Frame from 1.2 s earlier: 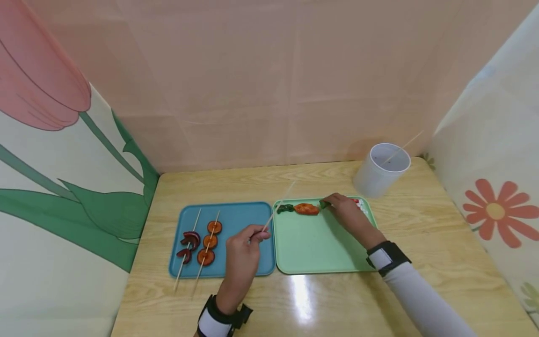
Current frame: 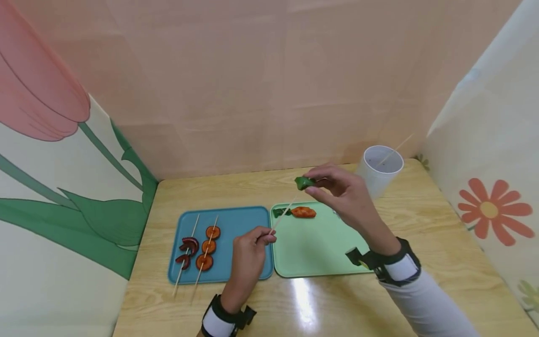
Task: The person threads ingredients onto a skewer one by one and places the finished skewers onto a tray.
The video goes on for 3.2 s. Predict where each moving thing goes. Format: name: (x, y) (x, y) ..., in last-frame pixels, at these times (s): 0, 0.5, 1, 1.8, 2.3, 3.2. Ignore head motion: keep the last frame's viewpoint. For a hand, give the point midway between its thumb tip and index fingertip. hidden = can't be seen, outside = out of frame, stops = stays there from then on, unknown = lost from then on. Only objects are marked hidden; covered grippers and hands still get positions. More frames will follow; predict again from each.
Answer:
wooden skewer: (284, 213) (285, 210) (289, 195) (272, 203) (272, 204) (289, 206)
toy green pepper piece: (304, 183) (297, 188) (280, 208) (259, 228) (259, 228) (272, 234)
orange toy chicken wing: (303, 213) (303, 213) (302, 212) (300, 212) (295, 210) (315, 161)
left hand: (288, 233) (288, 231) (290, 230) (276, 233) (275, 234) (287, 241)
right hand: (321, 185) (314, 191) (297, 211) (315, 212) (315, 209) (328, 158)

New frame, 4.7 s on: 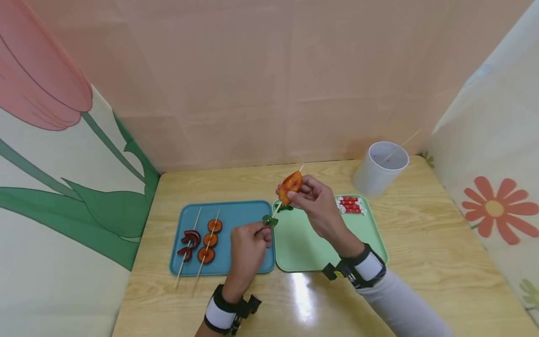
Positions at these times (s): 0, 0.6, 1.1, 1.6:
wooden skewer: hidden (281, 190) (270, 195) (267, 197)
toy green pepper piece: hidden (269, 219) (257, 224) (254, 225)
orange toy chicken wing: hidden (277, 199) (267, 204) (264, 204)

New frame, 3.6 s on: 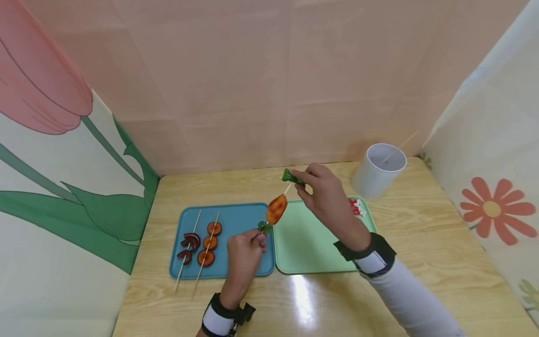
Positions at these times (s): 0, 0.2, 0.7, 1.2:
wooden skewer: (280, 202) (281, 203) (277, 206) (260, 211)
toy green pepper piece: (264, 227) (264, 227) (262, 225) (252, 229)
orange toy chicken wing: (276, 209) (276, 209) (276, 207) (261, 211)
toy green pepper piece: (291, 177) (291, 178) (283, 188) (269, 193)
right hand: (307, 180) (306, 181) (299, 189) (313, 184)

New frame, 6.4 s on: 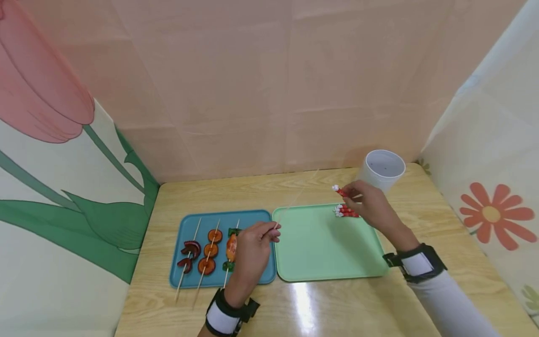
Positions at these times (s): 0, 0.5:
wooden skewer: (296, 198) (306, 204)
red and white toy crab stick: (343, 193) (331, 173)
right hand: (357, 199) (345, 177)

